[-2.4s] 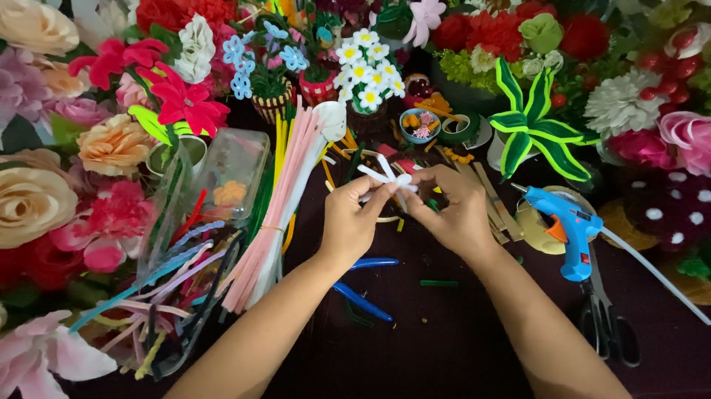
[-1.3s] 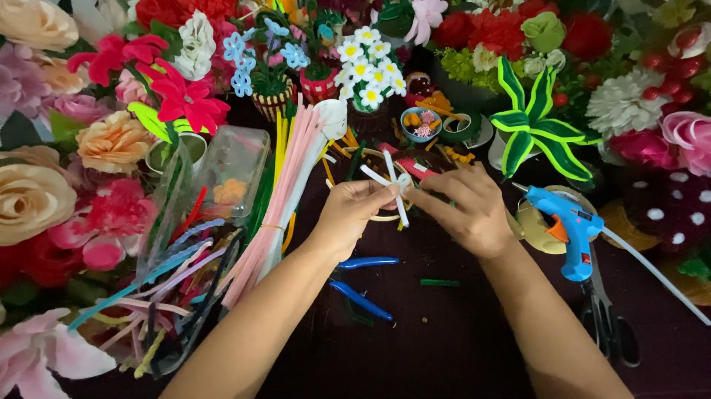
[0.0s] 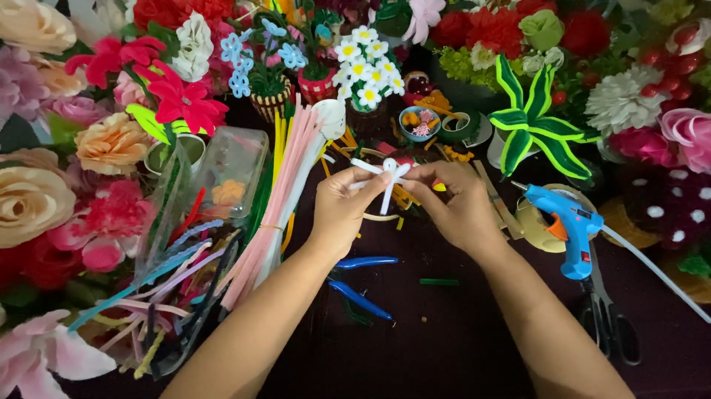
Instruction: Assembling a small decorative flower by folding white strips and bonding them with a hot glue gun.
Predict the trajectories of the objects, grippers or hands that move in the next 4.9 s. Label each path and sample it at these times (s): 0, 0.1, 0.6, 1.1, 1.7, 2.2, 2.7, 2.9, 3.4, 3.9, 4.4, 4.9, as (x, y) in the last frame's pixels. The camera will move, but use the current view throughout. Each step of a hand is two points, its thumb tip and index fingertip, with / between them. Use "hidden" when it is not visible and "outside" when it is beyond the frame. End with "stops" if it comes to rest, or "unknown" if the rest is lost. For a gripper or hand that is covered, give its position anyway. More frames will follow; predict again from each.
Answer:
left hand: (392, 177)/(392, 170) (396, 180)/(394, 168) (397, 185)/(395, 181) (399, 181)/(397, 179) (398, 186)/(395, 194) (398, 179)/(402, 181) (399, 180)/(404, 179) (402, 187)/(403, 183) (405, 189)/(402, 185) (398, 186)/(398, 185) stops
right hand: (403, 180)/(406, 170) (410, 177)/(408, 175) (415, 174)/(415, 172) (426, 164)/(411, 163) (408, 198)/(396, 195) (405, 185)/(401, 188) (401, 187)/(406, 188) (402, 183)/(408, 183) (408, 185)/(411, 183) (402, 178)/(404, 189) (416, 184)/(406, 182) (403, 187)/(406, 186)

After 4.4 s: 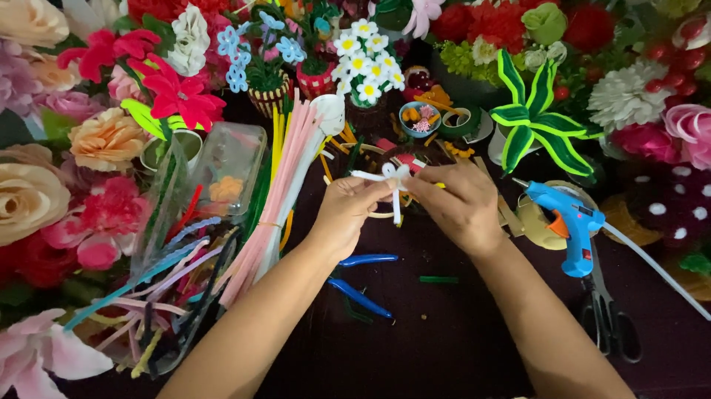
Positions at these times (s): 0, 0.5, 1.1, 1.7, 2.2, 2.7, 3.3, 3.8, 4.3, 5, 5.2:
white pipe-cleaner flower: (396, 178) (396, 177) (393, 173) (390, 177) (398, 182) (401, 180) (379, 170) (387, 178) (392, 175) stops
left hand: (398, 186)/(397, 181) (403, 183)/(397, 178) (400, 179)/(401, 172) (397, 183)/(398, 182) (400, 189)/(399, 186) (405, 182)/(403, 175) (386, 171)/(389, 170) (393, 178)/(396, 181) (393, 170)/(399, 170) (400, 181)/(403, 175) (400, 181)/(403, 177)
right hand: (416, 181)/(406, 179) (403, 185)/(406, 183) (406, 172)/(400, 170) (401, 176)/(396, 173) (407, 186)/(405, 190) (414, 171)/(411, 182) (403, 180)/(402, 174) (405, 195)/(393, 189) (401, 193)/(399, 189) (400, 185)/(406, 183) (402, 185)/(406, 184)

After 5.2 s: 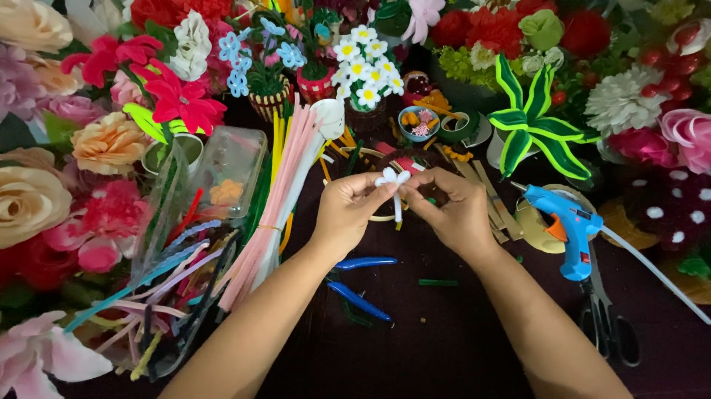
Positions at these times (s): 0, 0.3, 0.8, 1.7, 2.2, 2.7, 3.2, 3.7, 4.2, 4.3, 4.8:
white pipe-cleaner flower: (393, 181) (394, 184) (392, 181) (397, 183) (390, 183) (398, 187) (393, 180) (384, 172) (391, 182) (394, 186) (380, 172)
left hand: (399, 184)/(403, 180) (399, 190)/(399, 187) (395, 182)/(397, 184) (394, 185)/(395, 187) (395, 184)/(394, 188) (405, 189)/(402, 193) (391, 179)/(398, 187) (388, 173)/(390, 173) (395, 187)/(398, 186) (402, 191)/(401, 191) (383, 177)/(388, 174)
right hand: (401, 188)/(406, 187) (406, 177)/(407, 177) (399, 184)/(401, 182) (403, 185)/(407, 192) (413, 182)/(405, 183) (413, 189)/(416, 200) (402, 175)/(398, 184) (387, 190)/(393, 178) (404, 177)/(403, 172) (400, 182)/(403, 178) (420, 172)/(406, 162)

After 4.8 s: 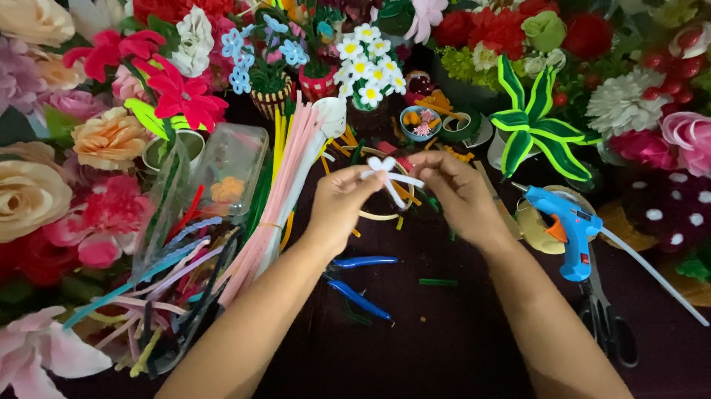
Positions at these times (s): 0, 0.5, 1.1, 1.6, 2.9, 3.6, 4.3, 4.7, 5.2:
white pipe-cleaner flower: (382, 171) (390, 182) (397, 182) (397, 181) (395, 180) (399, 196) (398, 177) (399, 180) (383, 168)
left hand: (385, 176)/(389, 173) (395, 186)/(397, 180) (394, 178)/(403, 174) (398, 186)/(399, 176) (399, 186)/(398, 178) (402, 201)/(402, 198) (403, 181)/(398, 174) (409, 190)/(406, 177) (387, 174)/(386, 167)
right hand: (422, 171)/(408, 162) (406, 199)/(397, 193) (401, 194)/(405, 193) (401, 193)/(404, 190) (417, 171)/(410, 174) (417, 191)/(408, 202) (401, 182)/(403, 184) (406, 179)/(409, 185) (402, 185)/(406, 182)

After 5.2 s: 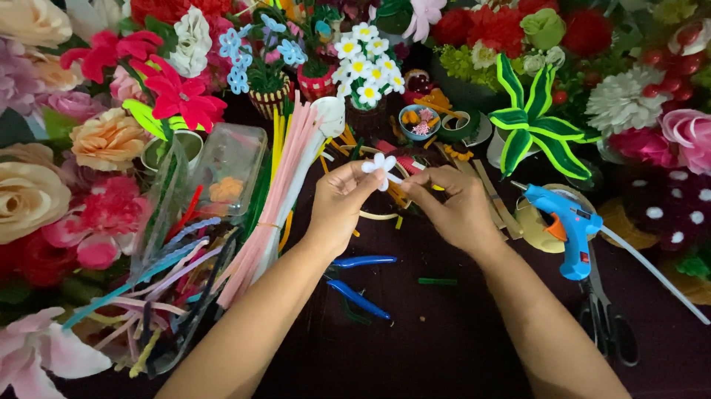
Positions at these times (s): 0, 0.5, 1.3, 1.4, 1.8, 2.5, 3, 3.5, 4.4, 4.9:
white pipe-cleaner flower: (380, 167) (386, 175) (398, 178) (398, 178) (397, 180) (393, 177) (397, 182) (391, 183) (390, 174) (391, 175)
left hand: (385, 174)/(384, 167) (390, 182)/(389, 177) (397, 182)/(402, 173) (402, 186)/(405, 174) (401, 186)/(405, 179) (398, 180)/(399, 179) (401, 186)/(401, 182) (395, 187)/(394, 175) (396, 181)/(394, 170) (397, 179)/(397, 175)
right hand: (400, 185)/(403, 182) (403, 198)/(391, 189) (397, 186)/(404, 184) (400, 186)/(405, 184) (401, 186)/(407, 185) (395, 183)/(403, 175) (406, 189)/(402, 193) (416, 187)/(404, 189) (400, 180)/(398, 182) (402, 180)/(398, 182)

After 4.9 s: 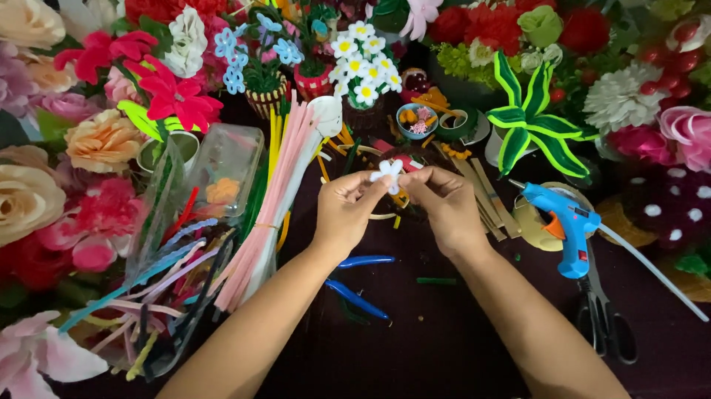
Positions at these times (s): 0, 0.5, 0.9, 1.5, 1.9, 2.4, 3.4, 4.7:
left hand: (394, 179)/(395, 174) (394, 179)/(398, 177) (391, 182)/(394, 180) (392, 181)/(393, 184) (395, 182)/(392, 185) (393, 180)/(397, 181) (387, 187)/(386, 185) (395, 189)/(389, 190)

